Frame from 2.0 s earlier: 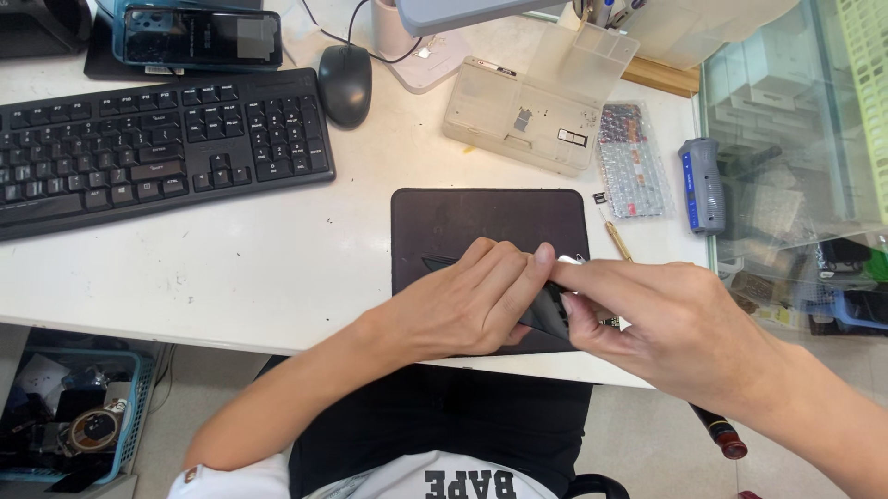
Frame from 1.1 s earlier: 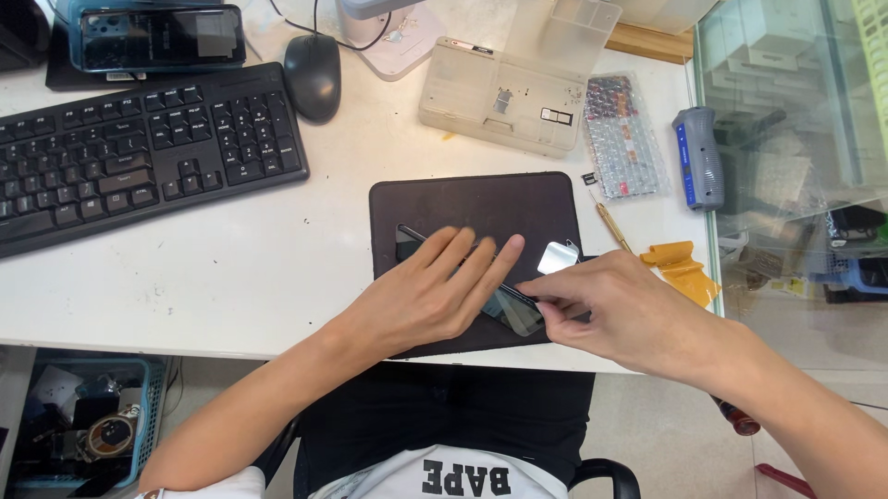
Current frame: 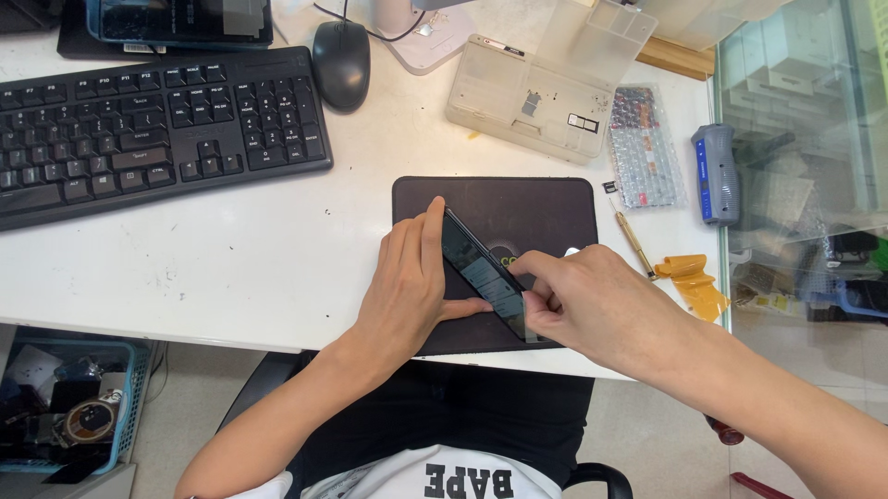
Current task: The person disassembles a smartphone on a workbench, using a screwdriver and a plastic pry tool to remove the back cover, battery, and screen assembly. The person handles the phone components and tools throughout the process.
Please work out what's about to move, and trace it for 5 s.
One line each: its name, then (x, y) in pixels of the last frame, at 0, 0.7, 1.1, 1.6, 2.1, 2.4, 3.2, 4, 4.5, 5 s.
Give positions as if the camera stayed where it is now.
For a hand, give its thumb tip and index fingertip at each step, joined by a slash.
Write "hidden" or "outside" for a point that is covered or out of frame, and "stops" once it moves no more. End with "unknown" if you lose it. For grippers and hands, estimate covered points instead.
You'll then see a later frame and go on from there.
smartphone body with screen: (486, 274) (477, 275) (492, 281) (483, 290) (505, 282) (503, 276) (493, 272) stops
black phone midframe cover: (491, 261) (482, 260) (500, 272) (485, 283) (516, 278) (516, 273) (502, 266) (501, 255) stops
left hand: (482, 311)/(437, 201) (481, 312)/(434, 205) (477, 300)/(434, 209) (466, 283)/(440, 216) (531, 336)/(463, 200) (537, 324)/(455, 199) (544, 308)/(418, 213) stops
right hand: (520, 307)/(509, 280) (499, 301)/(496, 273) (518, 325)/(519, 280) (521, 368)/(529, 342) (543, 373)/(549, 344) (537, 371)/(545, 341) (629, 276)/(634, 254) (535, 281)/(519, 241) stops

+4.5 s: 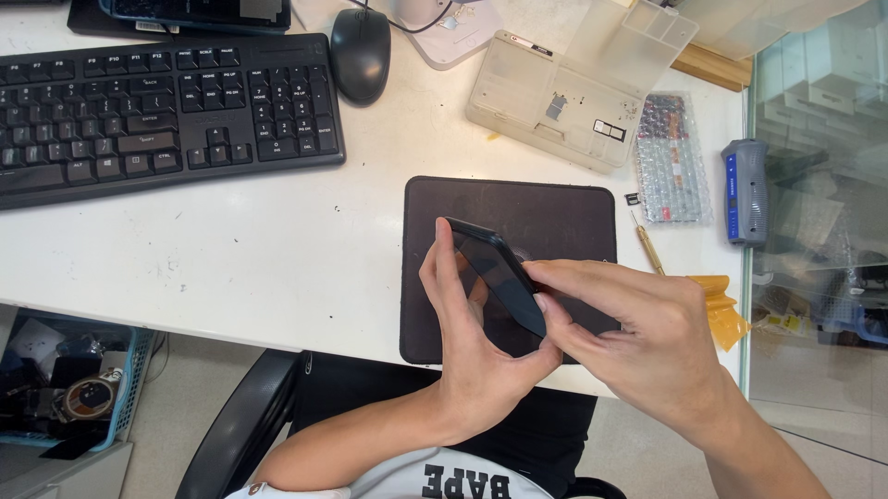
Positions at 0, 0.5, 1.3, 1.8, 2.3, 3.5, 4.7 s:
smartphone body with screen: (499, 287) (501, 288) (502, 285) (503, 285) (494, 280) (519, 277) (579, 314)
black phone midframe cover: (518, 269) (519, 269) (524, 268) (527, 262) (514, 256) (553, 252) (593, 293)
left hand: (556, 330)/(431, 225) (558, 328)/(431, 224) (558, 326)/(435, 224) (553, 335)/(441, 222) (551, 332)/(434, 218) (555, 331)/(460, 220) (521, 309)/(581, 258)
right hand: (544, 298)/(537, 259) (548, 298)/(537, 262) (544, 298)/(537, 255) (542, 288)/(532, 233) (528, 274)/(510, 221) (577, 266)/(542, 225) (655, 323)/(627, 284)

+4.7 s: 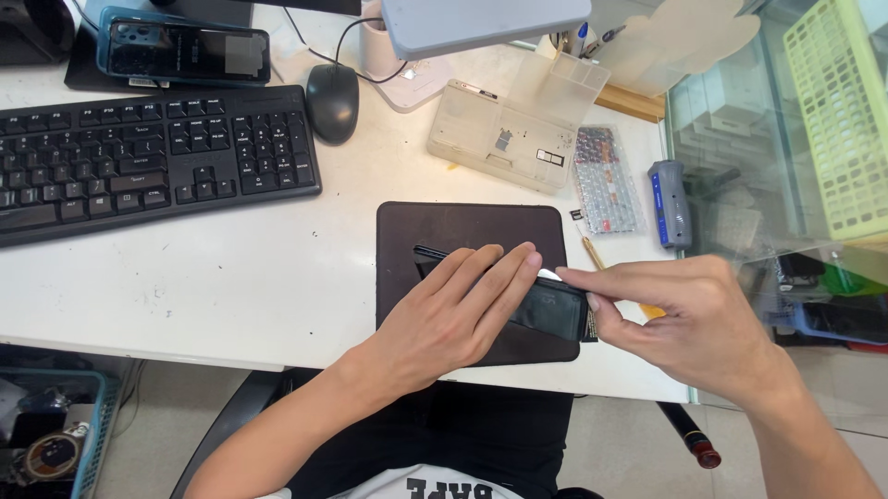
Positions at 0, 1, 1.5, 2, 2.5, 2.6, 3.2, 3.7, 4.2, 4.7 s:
smartphone body with screen: (534, 302) (529, 298) (515, 291) (507, 293) (506, 264) (499, 261) (495, 248) (479, 277) stops
black phone midframe cover: (544, 283) (524, 298) (505, 288) (506, 285) (499, 300) (496, 281) (487, 245) (476, 280) stops
white phone battery with yellow edges: hidden hidden hidden hidden hidden hidden (482, 279) (458, 283) (453, 281) (450, 286)
left hand: (486, 304)/(528, 251) (478, 308)/(501, 278) (482, 309)/(508, 279) (470, 303)/(502, 269) (465, 322)/(487, 241) (468, 310)/(488, 238) (464, 235)/(500, 259) (455, 236)/(481, 295) (427, 340)/(442, 228) (440, 327)/(456, 232)
right hand: (599, 304)/(571, 272) (579, 327)/(563, 301) (546, 313)/(534, 303) (536, 298)/(549, 302) (588, 235)/(554, 220) (599, 229)/(564, 209) (526, 275)/(563, 189) (528, 313)/(508, 228) (509, 333)/(497, 250) (514, 330)/(503, 249)

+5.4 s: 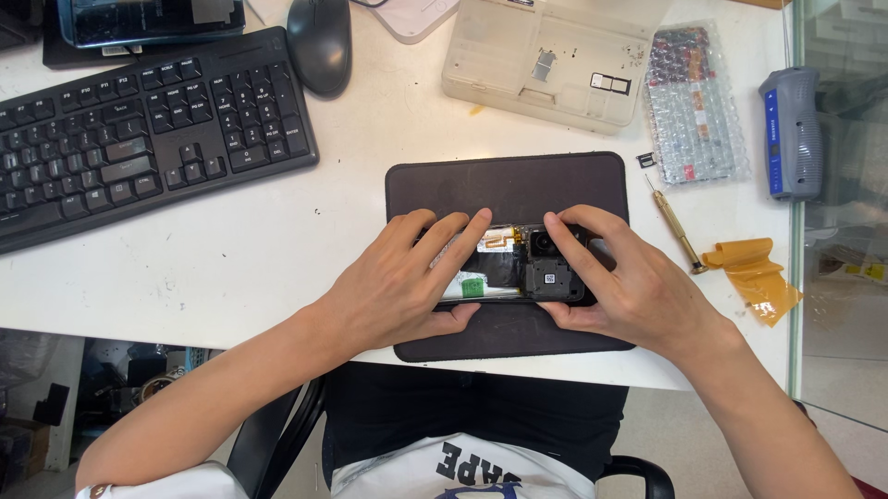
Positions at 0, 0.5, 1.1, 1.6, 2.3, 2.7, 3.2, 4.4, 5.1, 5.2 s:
smartphone body with screen: (497, 265) (493, 277) (493, 279) (481, 279) stops
black phone midframe cover: (499, 263) (500, 256) (500, 251) (497, 244) (491, 239) (483, 234) (485, 214) (289, 115) (347, 100) (348, 111)
left hand: (469, 312)/(481, 219) (468, 302)/(469, 235) (462, 292)/(464, 224) (459, 281)/(461, 227) (461, 274)/(458, 229) (458, 265)/(459, 228) (449, 222)/(447, 212) (229, 89)/(255, 113) (301, 66)/(325, 100) (298, 73)/(323, 101)
right hand: (547, 310)/(547, 221) (552, 295)/(561, 217) (573, 264)/(563, 225) (544, 253)/(553, 195) (528, 251)/(527, 179) (523, 237)/(498, 210) (532, 244)/(535, 195) (608, 180)/(630, 127) (501, 275)/(496, 257) (505, 279)/(487, 264)

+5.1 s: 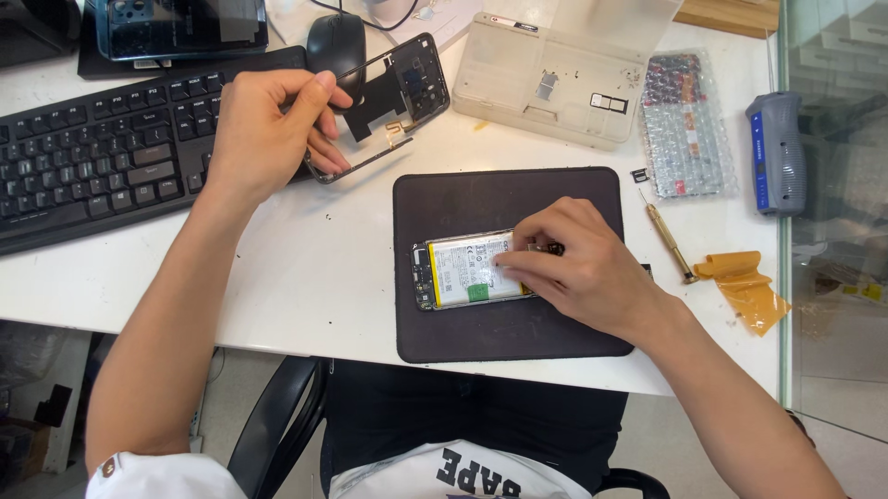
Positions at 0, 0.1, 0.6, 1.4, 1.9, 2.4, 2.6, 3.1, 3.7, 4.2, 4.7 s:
smartphone body with screen: (488, 269) (488, 269) (488, 269) (488, 269) (488, 269) (520, 270) (512, 252) (506, 206) (516, 216) (568, 209) (569, 207)
black phone midframe cover: (372, 109) (372, 120) (369, 136) (385, 102) (502, 48) (511, 56) stops
white phone battery with yellow edges: (475, 269) (475, 269) (475, 269) (475, 269) (475, 269) (507, 274) (501, 257) (504, 226) (513, 238) (558, 237) (563, 233)
left hand: (329, 79)/(347, 110) (325, 84)/(345, 112) (316, 93)/(334, 108) (294, 59)/(319, 85) (452, 31)/(446, 60) (491, 317)/(491, 218) (489, 300)/(467, 233) (515, 220)/(525, 190) (525, 247)/(532, 199) (521, 256)/(549, 194) (487, 220)/(533, 183)
right hand: (508, 278)/(503, 260) (511, 283)/(495, 267) (554, 182)/(556, 174) (693, 67)/(685, 52) (697, 66)/(685, 56) (624, 129)/(625, 118) (579, 192)/(578, 168) (560, 192)/(544, 159) (549, 196)/(518, 187) (575, 197)/(524, 182) (597, 193)/(560, 155)

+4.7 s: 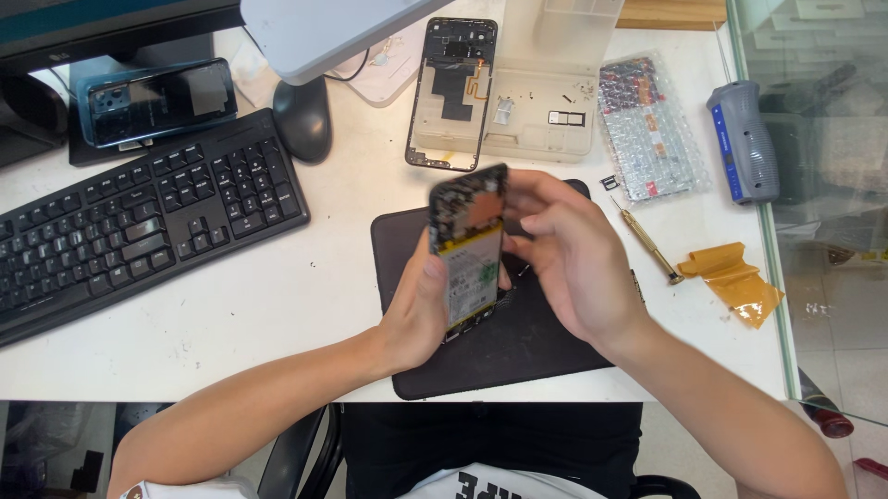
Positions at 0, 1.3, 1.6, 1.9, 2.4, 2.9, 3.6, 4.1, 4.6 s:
smartphone body with screen: (468, 252) (449, 262) (450, 265) (451, 264) (446, 268) (432, 291) (467, 281) (466, 284) (454, 257)
white phone battery with yellow edges: (470, 274) (450, 285) (452, 288) (452, 286) (446, 290) (438, 319) (470, 302) (470, 305) (485, 298)
left hand: (429, 263)/(483, 214) (406, 238)/(493, 233) (406, 237)/(494, 239) (409, 236)/(496, 240) (395, 225)/(493, 249) (390, 296)/(467, 256) (434, 227)/(505, 261) (430, 231)/(501, 272) (421, 216)/(495, 242)
right hand: (540, 217)/(499, 187) (488, 285)/(498, 291) (489, 290)/(501, 295) (489, 293)/(509, 299) (494, 294)/(501, 310) (479, 353)/(506, 323) (499, 287)/(517, 308) (502, 298)/(510, 313) (523, 304)/(545, 314)

